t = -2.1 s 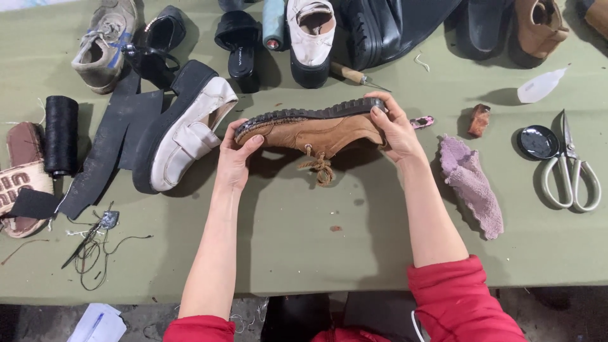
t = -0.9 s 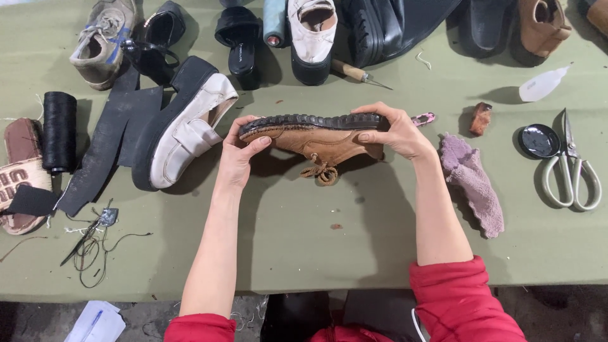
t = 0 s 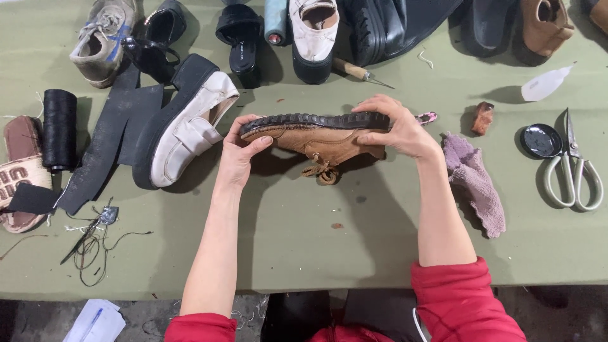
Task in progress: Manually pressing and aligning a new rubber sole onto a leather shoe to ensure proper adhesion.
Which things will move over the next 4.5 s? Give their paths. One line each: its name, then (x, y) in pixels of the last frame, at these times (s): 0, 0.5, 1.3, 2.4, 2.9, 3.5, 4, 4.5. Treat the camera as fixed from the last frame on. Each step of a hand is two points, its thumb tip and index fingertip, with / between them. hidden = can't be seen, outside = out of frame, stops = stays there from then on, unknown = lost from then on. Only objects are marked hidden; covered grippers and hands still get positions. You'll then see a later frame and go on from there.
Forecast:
right hand: (356, 144)/(354, 111) (348, 145)/(350, 111) (348, 146)/(350, 113) (343, 146)/(346, 112) (332, 148)/(336, 117) (332, 148)/(336, 116) (500, 78)/(470, 57) (507, 84)/(473, 72)

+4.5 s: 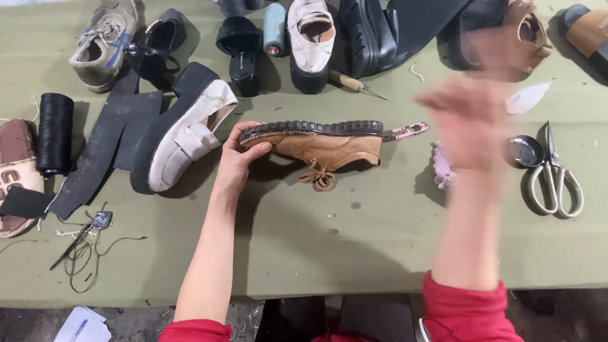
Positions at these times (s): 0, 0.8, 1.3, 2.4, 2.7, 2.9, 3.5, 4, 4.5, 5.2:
left hand: (270, 146)/(256, 125) (272, 151)/(258, 130) (271, 149)/(256, 128) (253, 140)/(241, 124) (256, 140)/(246, 124) (257, 139)/(247, 123) (255, 137)/(248, 126) (256, 137)/(248, 126) (256, 137)/(247, 124) (260, 144)/(245, 125)
right hand: (491, 98)/(460, 87) (337, 148)/(346, 124) (352, 152)/(362, 105) (366, 137)/(369, 99) (369, 131)/(372, 106) (366, 129)/(369, 108) (379, 120)/(370, 107) (380, 120)/(373, 111) (382, 122)/(375, 111) (372, 126)/(375, 110)

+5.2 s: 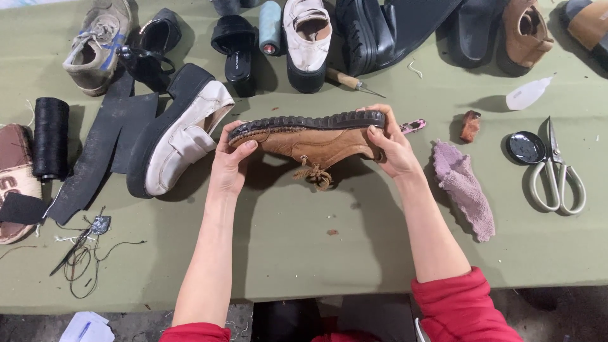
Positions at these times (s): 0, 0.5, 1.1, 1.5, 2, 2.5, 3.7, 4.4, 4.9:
left hand: (255, 144)/(240, 125) (256, 145)/(241, 125) (257, 144)/(242, 125) (257, 143)/(244, 125) (245, 130)/(236, 121) (247, 126)/(236, 118) (242, 128)/(235, 116) (244, 129)/(235, 111) (237, 131)/(236, 112)
right hand: (369, 124)/(371, 108) (370, 125)/(372, 110) (368, 125)/(371, 110) (367, 125)/(370, 110) (363, 126)/(365, 116) (359, 129)/(363, 118) (345, 152)/(354, 125) (344, 156)/(353, 127) (347, 151)/(353, 119)

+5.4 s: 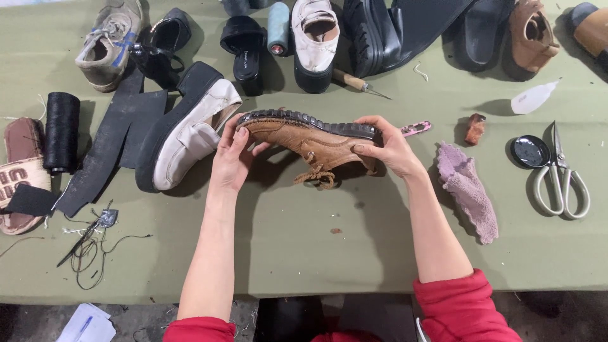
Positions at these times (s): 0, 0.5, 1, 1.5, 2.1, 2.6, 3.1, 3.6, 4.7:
brown leather lace-up shoe with black rubber sole: (311, 142) (309, 144) (309, 139) (319, 151) (320, 158) (322, 154) (311, 147) (308, 160) (327, 178)
left hand: (244, 129)/(243, 115) (257, 135)/(248, 114) (253, 127)/(243, 111) (255, 130)/(239, 117) (269, 144)/(244, 120) (297, 156)/(269, 140) (332, 178)/(292, 146) (294, 164)/(278, 144) (316, 171)/(322, 157)
right hand: (351, 151)/(356, 122) (351, 151)/(355, 122) (352, 136)/(361, 109) (368, 149)/(353, 149) (372, 153)/(364, 150) (372, 155)/(363, 146) (353, 176)/(362, 138) (348, 195)/(328, 156) (378, 129)/(365, 102)

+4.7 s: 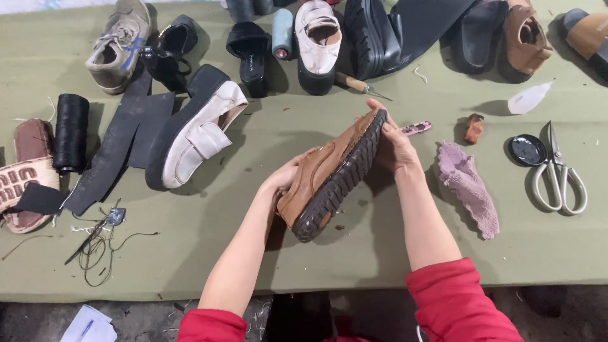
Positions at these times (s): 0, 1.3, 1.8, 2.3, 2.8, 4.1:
brown leather lace-up shoe with black rubber sole: (333, 174) (332, 179) (339, 150) (340, 141) (341, 136) (336, 128)
left hand: (322, 167)/(327, 154) (316, 157)/(326, 150) (288, 153)/(290, 123) (317, 175)/(308, 136) (319, 173)/(313, 138) (320, 168)/(297, 125)
right hand: (381, 126)/(368, 101) (383, 132)/(374, 117) (394, 121)/(395, 107) (393, 122)/(391, 104) (392, 115)/(391, 95) (394, 116)/(410, 102)

